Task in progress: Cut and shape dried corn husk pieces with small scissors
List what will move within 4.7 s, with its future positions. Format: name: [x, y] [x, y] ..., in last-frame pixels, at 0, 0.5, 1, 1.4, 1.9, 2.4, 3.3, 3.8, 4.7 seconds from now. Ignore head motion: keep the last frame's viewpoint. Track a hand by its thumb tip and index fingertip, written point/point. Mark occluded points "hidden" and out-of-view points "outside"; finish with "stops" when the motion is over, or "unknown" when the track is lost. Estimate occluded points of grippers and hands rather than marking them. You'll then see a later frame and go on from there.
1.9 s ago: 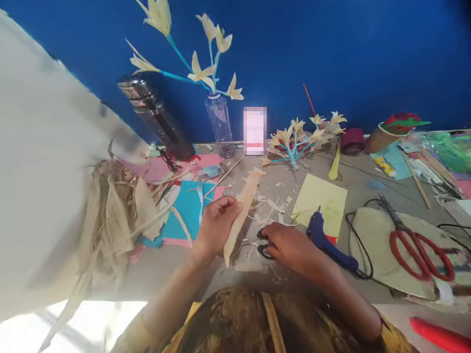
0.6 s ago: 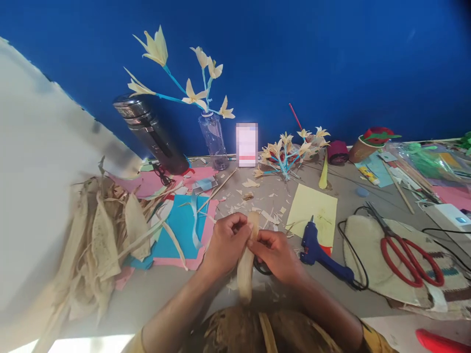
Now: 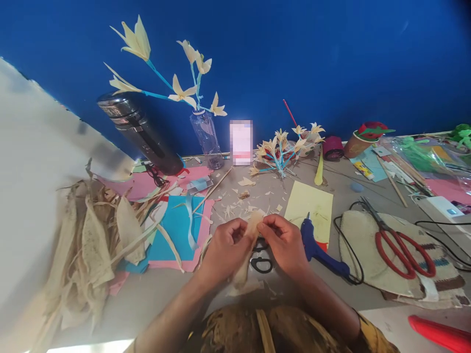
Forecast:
dried corn husk piece: [248, 245] [253, 231] [260, 231] [256, 242] [254, 250] [254, 275] [252, 253] [248, 254] hidden
left hand: [252, 232]/[252, 236] [256, 238]/[255, 233] [261, 231]/[250, 243] [255, 231]/[245, 242] [258, 240]/[248, 252] [263, 265]/[249, 269] [258, 248]/[246, 252] [253, 246]/[244, 254] unknown
right hand: [259, 225]/[260, 231] [259, 225]/[263, 234] [255, 236]/[260, 234] [273, 242]/[272, 238] [265, 253]/[265, 243] [259, 262]/[260, 254] [273, 242]/[260, 231] [284, 236]/[259, 233] [279, 228]/[282, 229]

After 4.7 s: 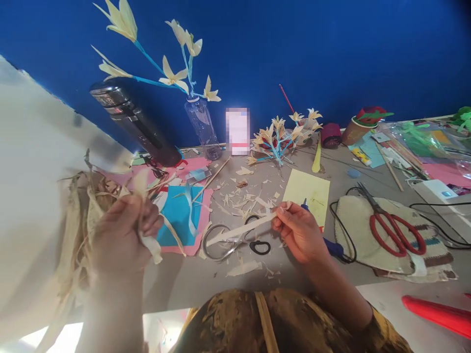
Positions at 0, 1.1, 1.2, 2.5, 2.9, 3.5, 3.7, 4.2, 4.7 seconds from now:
small black-handled scissors: [252, 239] [252, 239] [252, 239] [252, 239] [252, 239] [246, 239] [247, 237] [269, 240] [262, 241]
dried corn husk piece: hidden [244, 223] [245, 223] [240, 237] [237, 234] [214, 209] [213, 208] [217, 206] [225, 221]
narrow corn husk strip: [243, 229] hidden hidden [212, 256] stops
right hand: [274, 211]/[277, 212] [249, 219]/[251, 217] [249, 219]/[250, 216] [286, 213]/[274, 217] [259, 222]/[263, 241] [257, 234]/[252, 231] [261, 230]/[258, 234] [276, 245]/[268, 243] [270, 274]/[266, 262]

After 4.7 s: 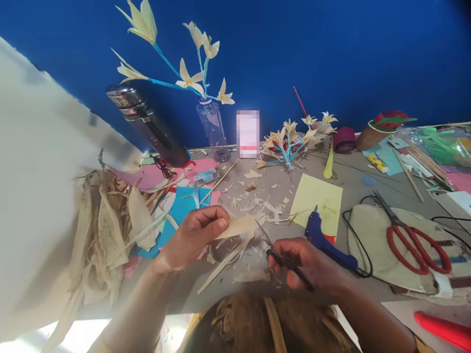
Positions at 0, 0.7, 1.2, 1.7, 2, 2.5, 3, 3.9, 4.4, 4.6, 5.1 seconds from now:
small black-handled scissors: [275, 253] [279, 266] [277, 270] [276, 270] [275, 256] [262, 248] [261, 244] [263, 244] [275, 239] [283, 238] [297, 228]
dried corn husk piece: [235, 227] [237, 240] [237, 247] [240, 250] [235, 225] [246, 230] [249, 229] [245, 235] [250, 237] [258, 244] [246, 223]
left hand: [228, 220]/[224, 231] [234, 230]/[222, 240] [237, 237]/[226, 246] [243, 238]/[230, 246] [231, 219]/[226, 228] [245, 223]/[239, 229] [250, 223]/[245, 234] [246, 224]/[238, 235] [253, 226]/[246, 232] [253, 227]/[249, 235] [233, 216]/[230, 218]
right hand: [282, 287]/[276, 273] [280, 293]/[290, 290] [281, 304]/[291, 296] [276, 300]/[288, 296] [273, 281]/[271, 275] [251, 266]/[259, 265] [249, 257]/[259, 262] [252, 258]/[264, 268] [251, 251]/[258, 240] [256, 246]/[265, 242] [271, 240]/[277, 236]

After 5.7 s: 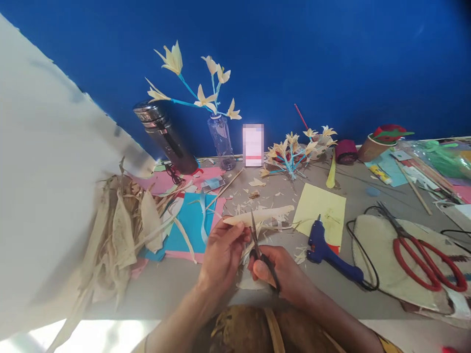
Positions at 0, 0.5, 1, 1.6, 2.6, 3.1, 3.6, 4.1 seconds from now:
small black-handled scissors: [258, 252] [264, 249] [261, 258] [274, 243] [288, 229] [287, 225] [268, 240] [265, 242]
dried corn husk piece: [250, 218] [241, 224] [242, 228] [247, 227] [258, 233] [264, 239] [255, 209] [256, 212]
left hand: [246, 223]/[242, 223] [247, 228]/[242, 229] [247, 233]/[246, 238] [256, 234]/[252, 238] [267, 236]/[260, 239] [263, 235]/[261, 241] [259, 212]/[252, 217] [258, 216]/[252, 223]
right hand: [252, 268]/[258, 273] [257, 259]/[260, 275] [261, 275]/[265, 285] [258, 256]/[259, 253] [264, 238]/[269, 231] [270, 235]/[271, 233] [262, 248]/[262, 257] [254, 251]/[266, 268]

